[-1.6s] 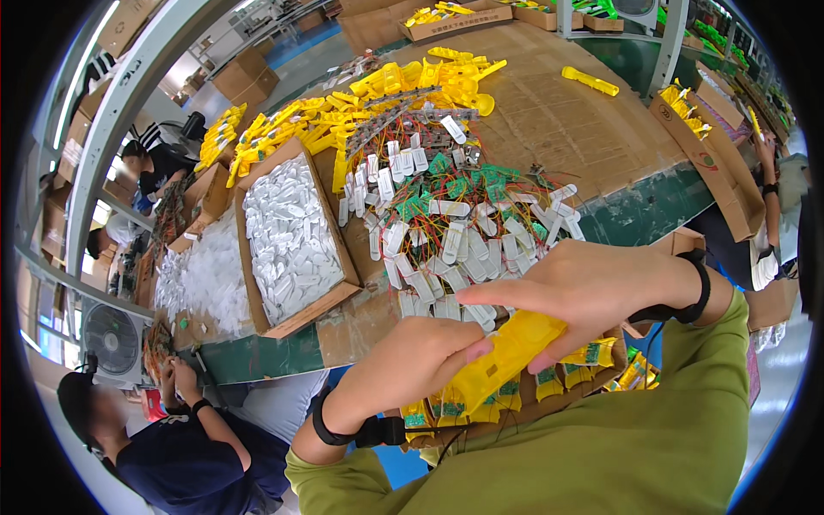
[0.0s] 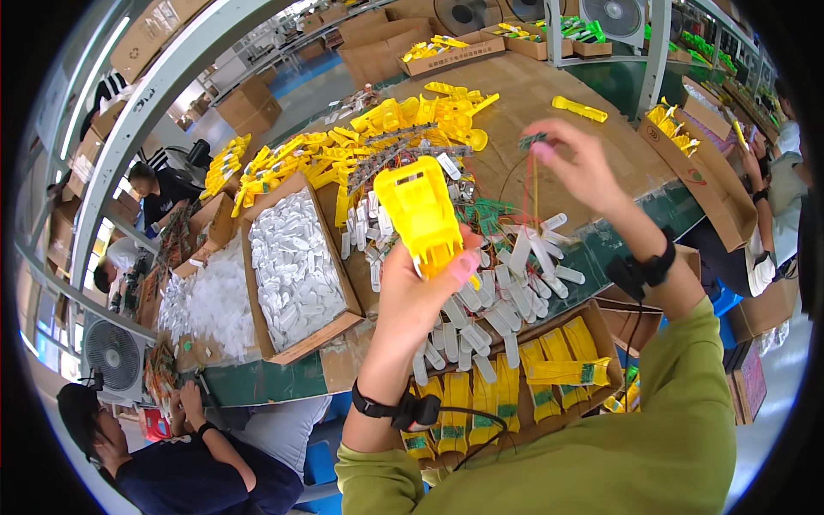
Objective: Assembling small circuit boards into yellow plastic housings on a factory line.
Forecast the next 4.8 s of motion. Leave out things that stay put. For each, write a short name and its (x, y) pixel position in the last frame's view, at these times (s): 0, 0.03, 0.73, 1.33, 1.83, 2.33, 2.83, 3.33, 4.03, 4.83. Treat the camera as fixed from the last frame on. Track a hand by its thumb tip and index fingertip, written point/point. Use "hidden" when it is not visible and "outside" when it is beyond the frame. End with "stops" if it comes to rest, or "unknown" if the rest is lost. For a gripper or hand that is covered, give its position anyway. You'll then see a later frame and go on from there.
yellow plastic housing: (422, 216) (426, 214) (468, 180) (453, 182) (433, 195) (433, 205) (438, 196) (434, 184) (424, 231) (443, 253)
small green circuit board with wires: (532, 140) (527, 147) (505, 184) (499, 199) (475, 214) (473, 222) (472, 210) (467, 198) (496, 251) (477, 353)
left hand: (470, 260)/(457, 233) (476, 255)/(464, 229) (497, 211)/(486, 191) (489, 214)/(479, 189) (471, 224)/(463, 200) (470, 234)/(462, 211) (466, 222)/(455, 205) (461, 207)/(452, 194) (483, 271)/(469, 241) (376, 292)/(487, 264)
right hand: (542, 148)/(534, 132) (534, 155)/(526, 140) (517, 189)/(510, 174) (519, 252)/(501, 234) (487, 271)/(474, 279) (488, 281)/(490, 314) (501, 255)/(482, 259) (489, 241)/(475, 245) (513, 256)/(534, 257) (495, 374)/(525, 361)

